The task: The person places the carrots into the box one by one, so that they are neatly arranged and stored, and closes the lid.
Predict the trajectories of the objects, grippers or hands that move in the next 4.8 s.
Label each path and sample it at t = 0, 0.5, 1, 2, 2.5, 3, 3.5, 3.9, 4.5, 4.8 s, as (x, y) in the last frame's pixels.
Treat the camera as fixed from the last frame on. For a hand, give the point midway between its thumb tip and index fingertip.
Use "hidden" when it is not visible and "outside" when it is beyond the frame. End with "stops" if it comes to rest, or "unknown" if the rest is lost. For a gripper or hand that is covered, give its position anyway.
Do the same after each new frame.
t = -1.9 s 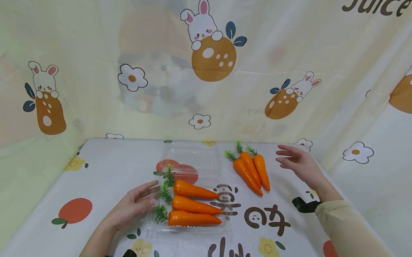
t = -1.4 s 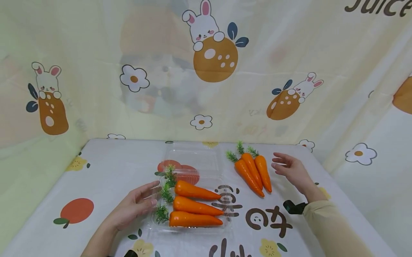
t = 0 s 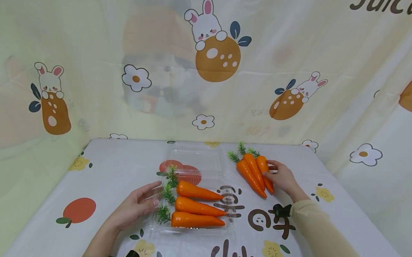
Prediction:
orange toy carrot: (265, 172) (266, 172) (272, 170) (268, 161) (248, 158) (223, 171) (206, 187) (197, 198) (194, 206) (194, 206)
right hand: (270, 167) (270, 167) (277, 166) (272, 156) (253, 155) (230, 168) (213, 182) (205, 194) (201, 202) (202, 202)

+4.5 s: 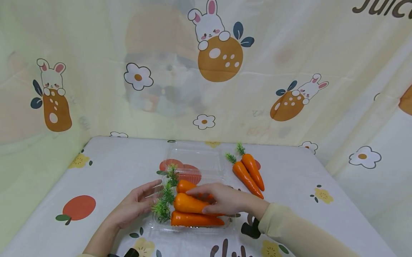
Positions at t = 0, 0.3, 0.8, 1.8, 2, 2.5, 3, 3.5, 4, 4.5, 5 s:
right hand: (201, 201) (202, 201) (202, 202) (207, 200) (210, 196) (226, 181) (246, 170) (263, 161) (268, 158) (266, 160) (261, 164)

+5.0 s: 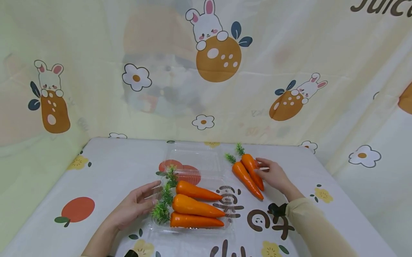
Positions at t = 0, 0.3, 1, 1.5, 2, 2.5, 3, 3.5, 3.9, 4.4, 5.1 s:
orange toy carrot: (252, 169) (251, 169) (252, 169) (256, 168) (263, 166) (259, 159) (243, 158) (223, 164) (207, 173) (198, 185) (194, 190)
right hand: (260, 164) (259, 166) (258, 167) (262, 167) (268, 164) (265, 158) (251, 157) (233, 164) (219, 172) (210, 183) (208, 188)

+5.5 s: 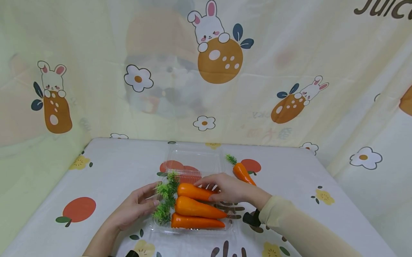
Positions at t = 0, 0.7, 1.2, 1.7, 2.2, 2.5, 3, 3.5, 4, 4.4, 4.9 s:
right hand: (208, 191) (209, 192) (209, 192) (211, 191) (221, 181) (235, 173) (256, 163) (257, 164) (250, 172) stops

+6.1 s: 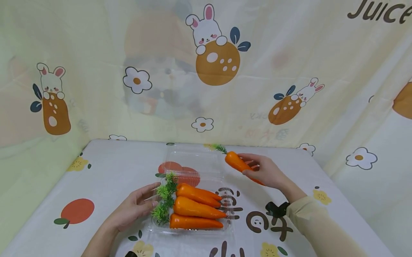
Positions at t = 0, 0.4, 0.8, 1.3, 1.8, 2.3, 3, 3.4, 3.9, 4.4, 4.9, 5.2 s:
orange toy carrot: (241, 166) (226, 169) (217, 173) (207, 179) (203, 180) (199, 181) (196, 184) stops
right hand: (246, 163) (232, 166) (223, 170) (214, 176) (208, 177) (204, 178) (202, 181) (203, 181) (205, 181) (209, 180) (214, 177) (222, 170)

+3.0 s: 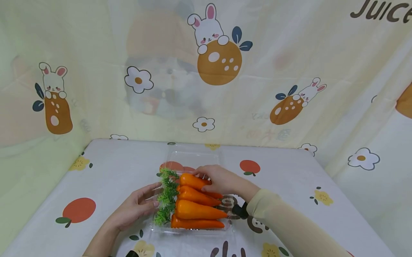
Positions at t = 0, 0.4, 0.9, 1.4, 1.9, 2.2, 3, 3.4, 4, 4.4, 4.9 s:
clear plastic box lid: (194, 160) (194, 160) (194, 160) (194, 160) (194, 160) (194, 160) (194, 160) (194, 160) (195, 160) (196, 157) (197, 145)
right hand: (204, 181) (204, 181) (206, 181) (210, 180) (216, 177) (223, 170) (236, 169) (231, 175) (228, 175) (229, 172) (230, 172)

